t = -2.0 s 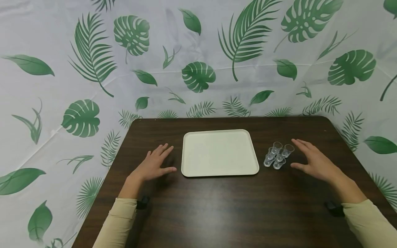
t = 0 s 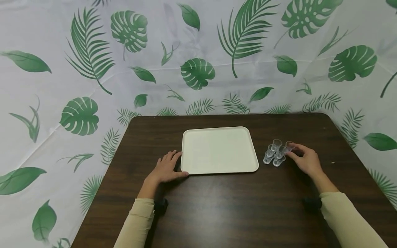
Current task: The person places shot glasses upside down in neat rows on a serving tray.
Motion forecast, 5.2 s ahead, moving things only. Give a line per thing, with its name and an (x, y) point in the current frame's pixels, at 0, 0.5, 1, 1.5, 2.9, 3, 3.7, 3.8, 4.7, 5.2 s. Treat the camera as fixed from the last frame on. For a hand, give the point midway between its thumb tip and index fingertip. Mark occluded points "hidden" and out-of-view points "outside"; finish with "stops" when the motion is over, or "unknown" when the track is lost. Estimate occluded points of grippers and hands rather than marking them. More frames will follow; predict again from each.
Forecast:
clear shot glass: (288, 147) (295, 138) (264, 124) (223, 135) (189, 150) stops
right hand: (290, 149) (296, 139) (266, 125) (224, 135) (189, 148) (188, 148) (188, 148) (188, 148) (204, 143) (252, 130)

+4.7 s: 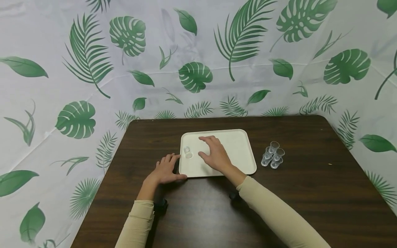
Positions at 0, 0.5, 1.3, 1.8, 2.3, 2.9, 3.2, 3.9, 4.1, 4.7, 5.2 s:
clear shot glass: (279, 155) (279, 155) (279, 155) (279, 154) (279, 154) (278, 155) (279, 155) (284, 148) (284, 144) (275, 135) (255, 133)
right hand: (202, 145) (249, 132) (290, 145) (279, 154) (278, 154) (278, 154) (278, 155) (285, 149) (285, 145) (277, 136) (257, 134)

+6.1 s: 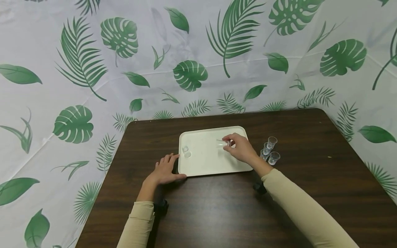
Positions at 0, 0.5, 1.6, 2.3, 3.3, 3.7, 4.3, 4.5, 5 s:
clear shot glass: (223, 143) (210, 150) (196, 150) stops
right hand: (225, 143) (212, 147) (195, 147) (196, 143) (249, 130) (289, 140) (276, 159) (273, 160) (272, 158)

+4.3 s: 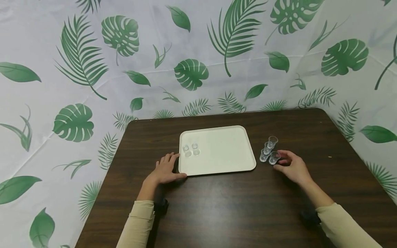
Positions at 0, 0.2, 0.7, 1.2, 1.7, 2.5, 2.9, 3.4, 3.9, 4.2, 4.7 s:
clear shot glass: (274, 158) (274, 158) (274, 157) (275, 157) (276, 156) (283, 141) (267, 132) (244, 130) (227, 137) (218, 143) (208, 147)
right hand: (278, 159) (275, 159) (274, 158) (275, 158) (276, 158) (284, 143) (270, 134) (246, 131) (228, 136) (218, 140) (208, 144)

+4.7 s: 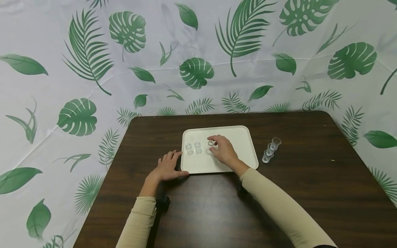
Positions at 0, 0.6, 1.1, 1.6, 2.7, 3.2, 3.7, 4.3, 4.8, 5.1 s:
right hand: (210, 143) (207, 144) (208, 143) (214, 141) (276, 125) (289, 138) (277, 145) (276, 145) (277, 146) (281, 142)

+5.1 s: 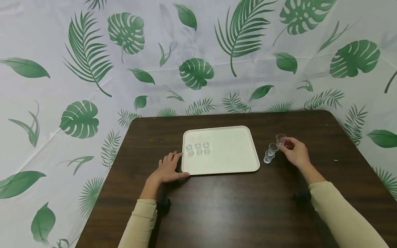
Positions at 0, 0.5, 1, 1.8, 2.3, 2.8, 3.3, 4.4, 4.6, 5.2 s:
clear shot glass: (280, 141) (288, 128) (284, 116) (242, 120) (225, 136) (217, 145) stops
right hand: (283, 142) (290, 131) (286, 118) (245, 119) (225, 133) (217, 141) (215, 144) (221, 132) (236, 123) (279, 127)

